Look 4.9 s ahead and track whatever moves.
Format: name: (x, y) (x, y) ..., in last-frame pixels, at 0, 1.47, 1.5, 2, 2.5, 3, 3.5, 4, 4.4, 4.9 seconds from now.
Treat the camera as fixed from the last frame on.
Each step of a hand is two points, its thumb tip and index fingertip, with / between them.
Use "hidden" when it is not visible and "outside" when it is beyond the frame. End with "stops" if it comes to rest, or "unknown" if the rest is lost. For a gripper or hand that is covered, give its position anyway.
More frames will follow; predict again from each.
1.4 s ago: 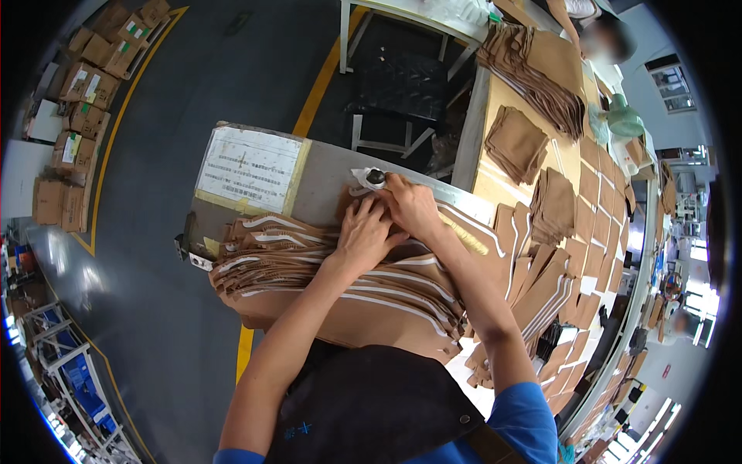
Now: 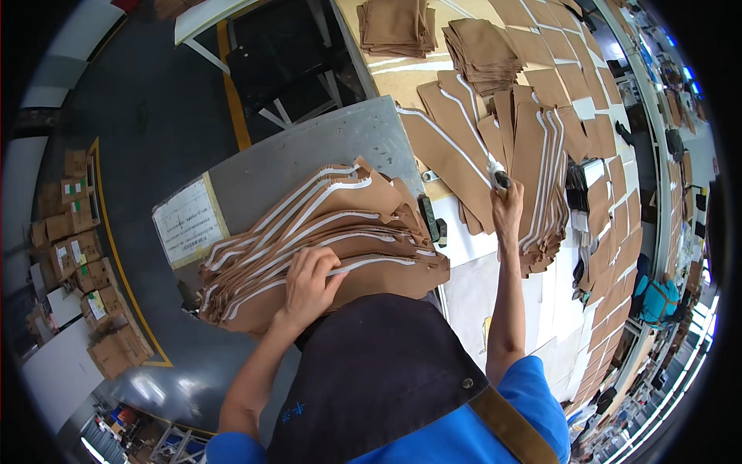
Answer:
hammer with white-wrapped head and pale handle: (502, 186) (402, 129) (400, 130) (392, 121) (390, 126) (328, 114) (274, 145) (266, 154) (320, 122) (438, 129)
long brown fabric panel with white stripe: (345, 285) (310, 173) (310, 173) (306, 176) (304, 175) (331, 159) (338, 155) (340, 153) (337, 155) (346, 147)
left hand: (344, 273)/(337, 261) (359, 152)/(359, 135) (358, 152)/(358, 135) (358, 153)/(359, 136) (330, 153)/(327, 140) (310, 183)/(286, 165) (310, 183)/(285, 163) (308, 182)/(287, 164) (299, 183)/(284, 169) (340, 280)/(336, 265)
right hand: (496, 189)/(503, 182) (397, 138)/(405, 136) (396, 138)/(404, 135) (389, 131)/(396, 124) (392, 143)/(394, 134) (328, 131)/(335, 124) (272, 153)/(272, 142) (267, 161)/(266, 150) (322, 133)/(324, 122) (438, 139)/(439, 125)

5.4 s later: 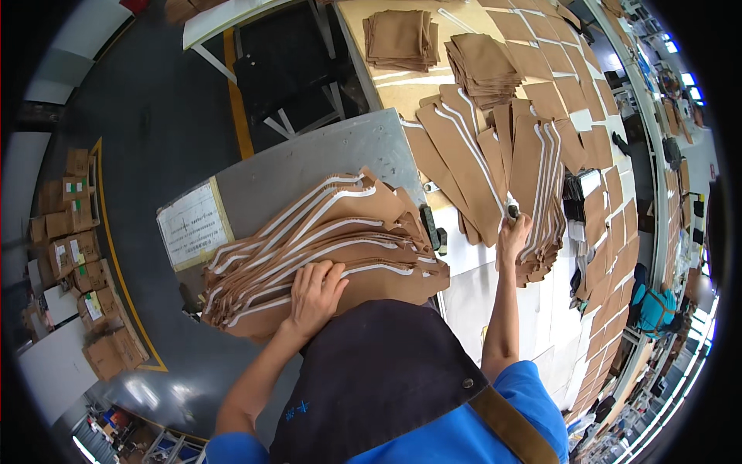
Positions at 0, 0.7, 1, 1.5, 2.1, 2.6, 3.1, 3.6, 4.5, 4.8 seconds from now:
hammer with white-wrapped head and pale handle: (514, 216) (431, 115) (399, 124) (384, 131) (394, 127) (420, 126) (296, 138) (290, 151) (329, 122) (397, 117)
long brown fabric panel with white stripe: (342, 290) (307, 177) (311, 180) (309, 181) (308, 181) (313, 175) (349, 165) (346, 166) (336, 168) (346, 163)
left hand: (344, 281)/(340, 266) (334, 140)/(326, 141) (358, 159)/(357, 144) (359, 160)/(359, 142) (360, 161)/(361, 143) (283, 196)/(271, 181) (323, 187)/(306, 170) (324, 186)/(307, 166) (317, 189)/(305, 175) (311, 187)/(301, 174)
right hand: (505, 216)/(513, 211) (420, 128)/(427, 122) (394, 133)/(404, 133) (385, 142)/(392, 135) (387, 144)/(395, 141) (411, 134)/(422, 136) (299, 152)/(301, 144) (291, 157)/(292, 149) (332, 133)/(332, 124) (400, 125)/(391, 105)

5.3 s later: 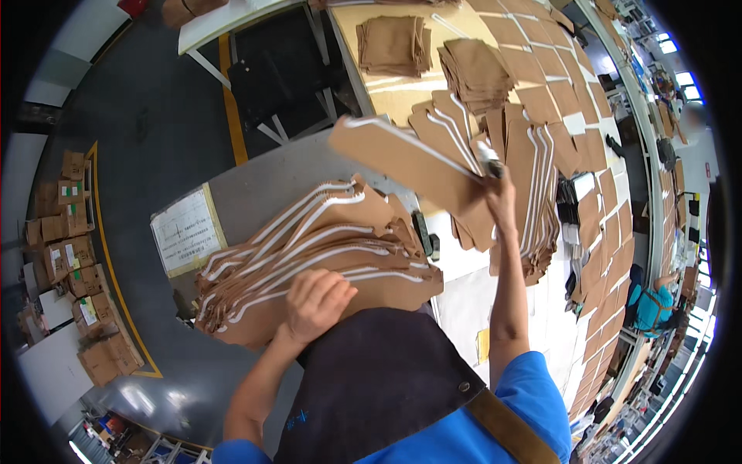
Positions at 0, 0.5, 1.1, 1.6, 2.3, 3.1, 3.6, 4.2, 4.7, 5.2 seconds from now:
hammer with white-wrapped head and pale handle: (496, 174) (495, 210) (437, 129) (391, 127) (400, 135) (384, 126) (410, 128) (281, 147) (276, 154) (288, 160)
long brown fabric panel with white stripe: (412, 165) (452, 184) (454, 176) (454, 176) (454, 176) (454, 176) hidden hidden hidden hidden
long brown fabric panel with white stripe: (342, 297) (334, 299) (314, 181) (312, 187) (311, 186) (307, 186) (312, 183) (337, 171) stops
left hand: (345, 282)/(341, 269) (362, 289)/(358, 273) (340, 147)/(334, 140) (357, 163)/(360, 145) (357, 162)/(361, 144) (356, 161)/(361, 145) (292, 197)/(280, 185) (309, 193)/(292, 176) stops
right hand: (486, 179)/(489, 167) (487, 211)/(494, 204) (423, 140)/(432, 147) (387, 137)/(396, 133) (398, 152)/(402, 138) (379, 138)/(389, 135) (401, 137)/(412, 137) (281, 158)/(285, 149) (278, 166)/(281, 158) (288, 165)/(290, 156)

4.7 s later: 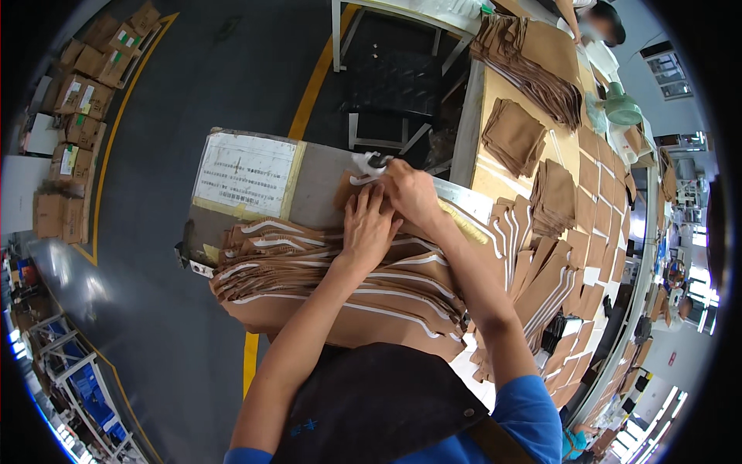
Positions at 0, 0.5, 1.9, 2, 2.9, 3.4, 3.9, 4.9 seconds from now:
hammer with white-wrapped head and pale handle: (390, 168) (395, 181) (520, 322) (519, 312) (494, 241) (496, 237) (501, 258) (533, 262)
long brown fabric panel with white stripe: (429, 222) (429, 222) (493, 280) (491, 275) (491, 275) (491, 275) (491, 273) (512, 262)
left hand: (395, 222)/(390, 197) (393, 220)/(389, 198) (401, 289)/(394, 286) (445, 281)/(440, 278) (459, 274)/(471, 248) (459, 276)/(469, 249) (460, 273)/(469, 250) (469, 226)/(466, 219)
right hand: (383, 180)/(391, 175) (392, 185)/(400, 179) (516, 320)/(525, 317) (515, 308)/(522, 306) (492, 240)/(496, 244) (491, 237)/(497, 241) (493, 262)/(503, 257) (523, 259)/(532, 254)

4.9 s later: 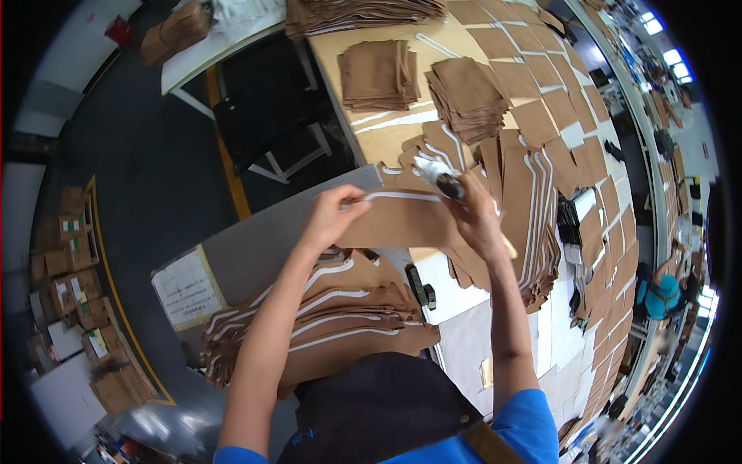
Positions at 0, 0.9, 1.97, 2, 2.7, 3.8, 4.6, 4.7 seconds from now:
hammer with white-wrapped head and pale handle: (458, 193) (342, 185) (378, 168) (392, 158) (508, 219) (396, 184) (380, 188) (379, 180)
long brown fabric panel with white stripe: (412, 222) (383, 214) (386, 201) (394, 199) (462, 240) (454, 242) stops
long brown fabric panel with white stripe: (342, 351) (342, 351) (342, 351) (342, 351) (342, 351) (306, 242) stops
left hand: (365, 206)/(362, 200) (331, 228)/(330, 212) (328, 225)/(329, 215) (330, 224)/(331, 214) (309, 315)/(304, 305) (347, 226)/(348, 212) stops
right hand: (443, 197)/(449, 185) (340, 198)/(348, 189) (371, 180)/(380, 169) (384, 169)/(391, 159) (499, 230)/(504, 216) (388, 196)/(400, 196) (380, 201)/(387, 194) (375, 194)/(385, 190)

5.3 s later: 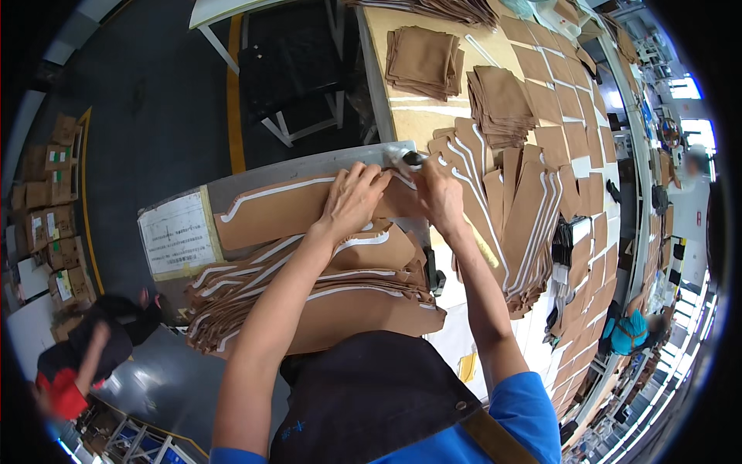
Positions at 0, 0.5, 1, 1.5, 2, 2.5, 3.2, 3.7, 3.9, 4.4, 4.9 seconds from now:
hammer with white-wrapped head and pale handle: (421, 167) (451, 171) (413, 167) (272, 164) (270, 172) (261, 176) (441, 144) (505, 224) (521, 249) (480, 223) (428, 151)
long brown fabric panel with white stripe: (315, 205) (324, 204) (322, 205) (329, 204) (319, 204) (318, 209) (338, 196) (422, 191) (463, 214) (483, 242) (483, 242)
long brown fabric panel with white stripe: (334, 314) (334, 314) (334, 314) (334, 314) (334, 314) (334, 314) (334, 314) (329, 308) (298, 256) (322, 197) (317, 198)
left hand: (378, 195)/(388, 175) (374, 196)/(383, 178) (312, 222)/(302, 205) (310, 222)/(290, 201) (314, 220)/(291, 194) (315, 221)/(289, 193) (305, 299)/(296, 288) (313, 305)/(311, 303) (283, 227)/(281, 224) (349, 184)/(348, 171) (367, 195)/(370, 170)
right hand: (416, 184)/(424, 173) (437, 181)/(445, 179) (400, 181)/(411, 178) (268, 175)/(276, 167) (271, 181)/(276, 172) (262, 188)/(265, 177) (427, 156)/(433, 146) (493, 225)/(499, 213) (515, 249)/(521, 243) (475, 228)/(478, 223) (419, 163)/(427, 157)

